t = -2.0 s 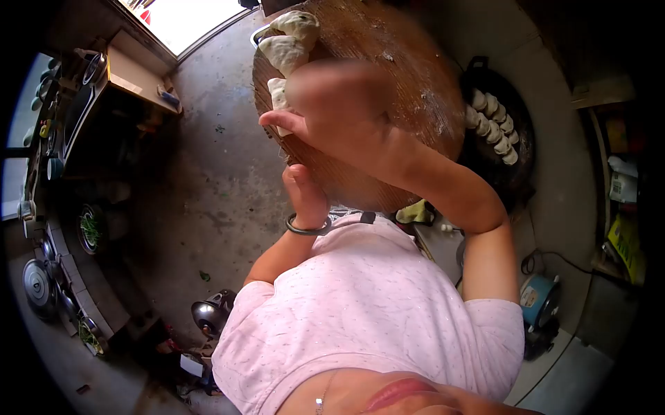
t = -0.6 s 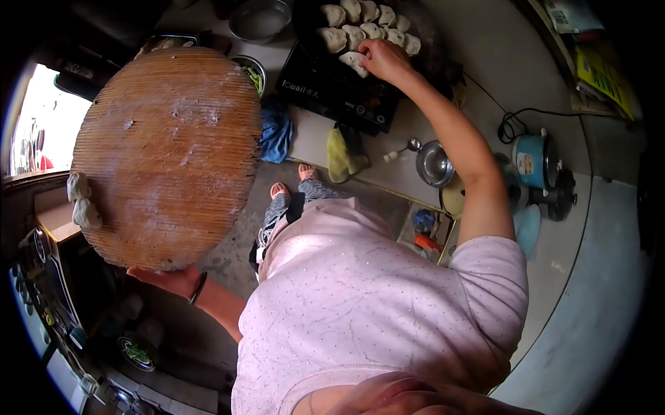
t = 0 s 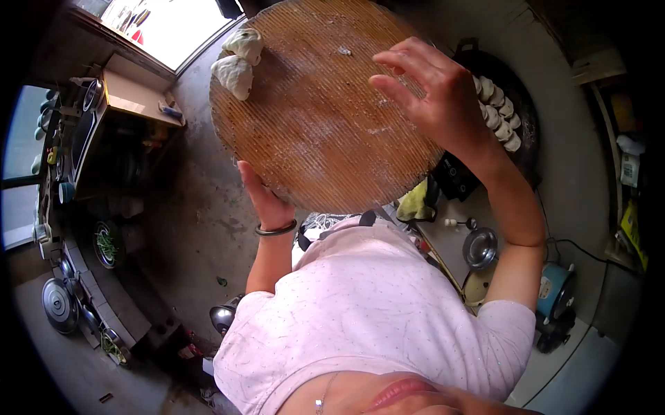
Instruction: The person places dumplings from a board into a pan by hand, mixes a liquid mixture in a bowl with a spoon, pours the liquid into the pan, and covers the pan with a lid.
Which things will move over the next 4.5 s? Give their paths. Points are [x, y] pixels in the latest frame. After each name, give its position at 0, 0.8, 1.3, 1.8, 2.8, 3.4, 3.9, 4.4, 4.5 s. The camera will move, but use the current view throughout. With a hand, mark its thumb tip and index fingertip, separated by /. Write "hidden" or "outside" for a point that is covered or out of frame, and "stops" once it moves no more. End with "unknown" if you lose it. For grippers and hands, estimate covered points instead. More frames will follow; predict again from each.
round wooden board: [327, 107] [391, 126] [376, 114] [374, 114] [372, 115] [379, 126] [406, 135] [421, 126] [423, 124]
raw dumpling: [233, 76] [256, 109] [518, 159] [501, 158] [496, 150] hidden hidden [506, 154] [506, 154]
raw dumpling: [244, 45] [307, 51] [256, 44] [239, 55] [247, 46] [308, 42] [488, 59] [519, 166] [512, 165]
left hand: [240, 168]/[262, 141] [290, 165]/[313, 159] [259, 162]/[270, 140] [254, 168]/[264, 145] [252, 163]/[259, 142] [288, 179]/[307, 153] [289, 169]/[305, 146] [269, 163]/[272, 138] [267, 165]/[269, 139]
right hand: [376, 84]/[384, 59] [301, 104]/[287, 80] [514, 159]/[522, 151] [502, 154]/[508, 150] [499, 146]/[503, 141] [316, 51]/[348, 18] [495, 76]/[504, 60] [518, 166]/[524, 162] [515, 165]/[522, 158]

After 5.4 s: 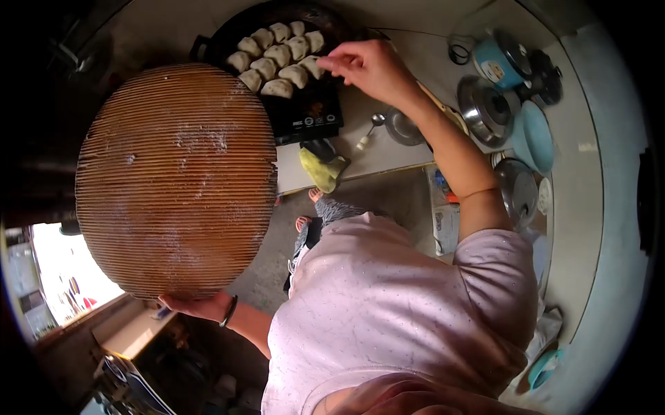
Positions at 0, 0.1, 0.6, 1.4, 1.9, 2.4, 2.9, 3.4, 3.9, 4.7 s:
round wooden board: [176, 182] [206, 152] [494, 118] [535, 134] stops
left hand: [161, 298]/[156, 275] [166, 275]/[160, 247] [499, 143]/[491, 130] [384, 239]/[368, 237] [278, 336]/[258, 326] [251, 350]/[248, 349] [184, 331]/[182, 331] [175, 322]/[181, 320] [168, 308]/[171, 304] [190, 312]/[190, 311]
right hand: [324, 66]/[330, 61] [372, 114]/[356, 112] [541, 215]/[541, 202] [532, 167]/[523, 165] [299, 291]/[293, 288] [211, 331]/[226, 336] [156, 313]/[161, 313] [158, 283]/[159, 276] [212, 325]/[220, 319] [233, 270]/[237, 267]

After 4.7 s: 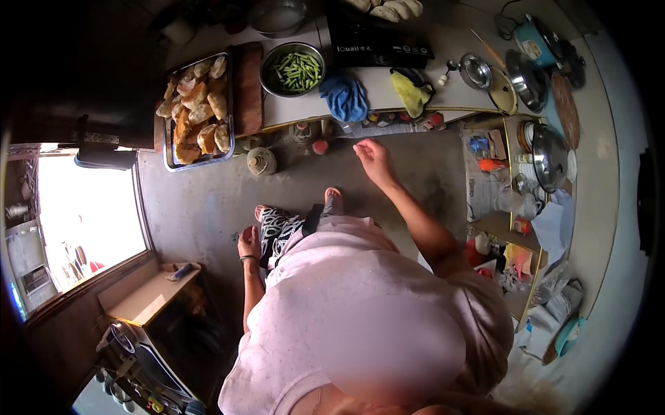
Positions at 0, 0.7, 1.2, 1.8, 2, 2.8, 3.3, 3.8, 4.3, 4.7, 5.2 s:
steel mixing bowl: [277, 16] [277, 16] [277, 19] [271, 12] [275, 12] [295, 134] [290, 152] [282, 148] [284, 145] stops
white-handled metal spoon: [447, 73] [447, 73] [447, 73] [447, 73] [446, 72] [314, 122] [294, 166] [308, 140] [284, 142] [312, 129] [304, 157]
left hand: [254, 227]/[251, 228] [243, 45]/[252, 49] [261, 31]/[264, 37] [249, 30]/[253, 39] [251, 35]/[255, 39] [286, 164]/[285, 153] [283, 180]/[278, 167] [275, 177]/[268, 163] stops
right hand: [356, 147]/[358, 147] [355, 113]/[356, 110] [443, 71]/[442, 68] [445, 74]/[452, 78] [439, 73]/[447, 80] [338, 124]/[324, 115] [306, 162]/[294, 158] [321, 140]/[310, 133] [295, 145]/[285, 136] [323, 129]/[310, 121] [318, 153]/[307, 149]

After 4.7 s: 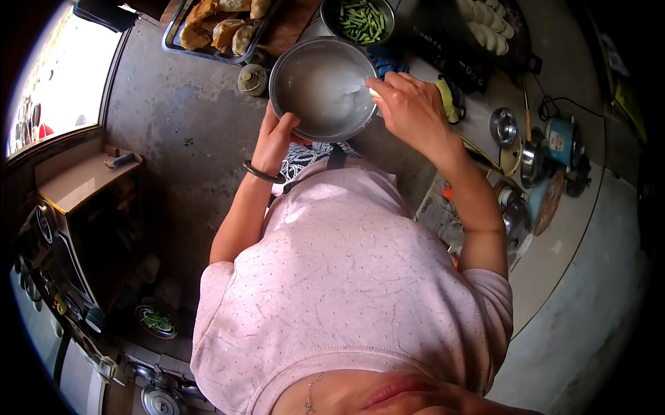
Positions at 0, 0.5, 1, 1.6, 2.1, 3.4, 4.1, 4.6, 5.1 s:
steel mixing bowl: [324, 89] [329, 90] [336, 90] [345, 86] [363, 82] [458, 39] outside stops
white-handled metal spoon: [363, 90] [340, 114] [336, 79] [360, 69] [396, 83] [489, 65] [529, 82] [525, 90] [525, 96]
left hand: [294, 115]/[295, 96] [298, 113]/[298, 96] [302, 110]/[304, 94] [309, 100]/[313, 87] [321, 87]/[324, 82] [398, 13]/[395, 24] outside outside outside
right hand: [379, 100]/[373, 84] [362, 122]/[354, 111] [353, 92]/[346, 79] [374, 81]/[370, 67] [415, 90]/[412, 82] [496, 101]/[509, 80] [537, 100]/[538, 93] [532, 106]/[532, 100] [531, 113]/[531, 106]

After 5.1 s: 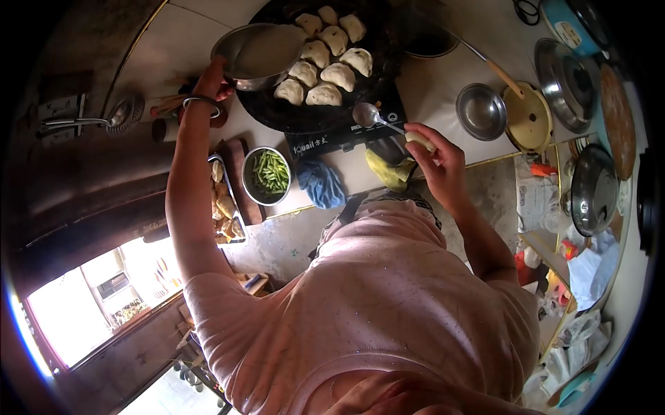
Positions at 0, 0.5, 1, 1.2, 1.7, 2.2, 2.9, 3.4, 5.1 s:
steel mixing bowl: [258, 55] [258, 54] [254, 46] [257, 44] [261, 34] [268, 27] [269, 24] [201, 152] hidden
white-handled metal spoon: [392, 127] [395, 126] [396, 130] [396, 131] [403, 132] [404, 131] [401, 138] [369, 51] hidden
left hand: [222, 56]/[232, 74] [222, 52]/[230, 73] [219, 43]/[226, 64] [223, 35]/[227, 55] [226, 31]/[224, 43] [249, 19]/[231, 20] [247, 22]/[216, 10] [197, 188]/[203, 177] unknown
right hand: [410, 146]/[410, 129] [413, 145]/[414, 127] [413, 149]/[413, 132] [413, 151]/[414, 133] [419, 152]/[420, 134] [421, 153]/[422, 135] [416, 161]/[419, 142] [407, 57]/[391, 43] unknown

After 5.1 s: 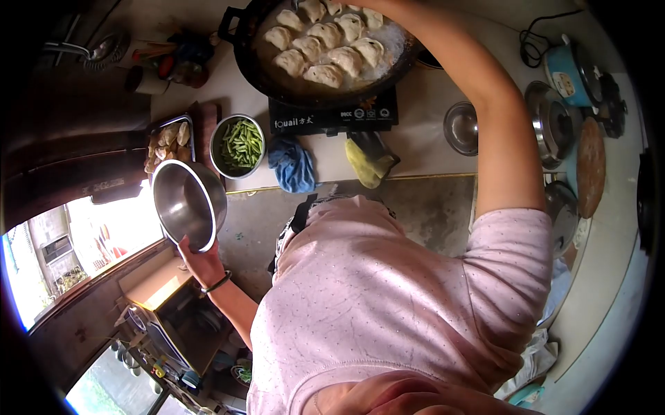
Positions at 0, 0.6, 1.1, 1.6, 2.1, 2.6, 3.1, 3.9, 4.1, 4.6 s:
steel mixing bowl: hidden hidden [238, 188] [409, 173] [384, 189] [269, 282] [227, 345] [164, 359] [161, 348] [167, 334]
white-handled metal spoon: hidden hidden hidden [454, 249] [457, 207] [420, 138] hidden hidden hidden hidden

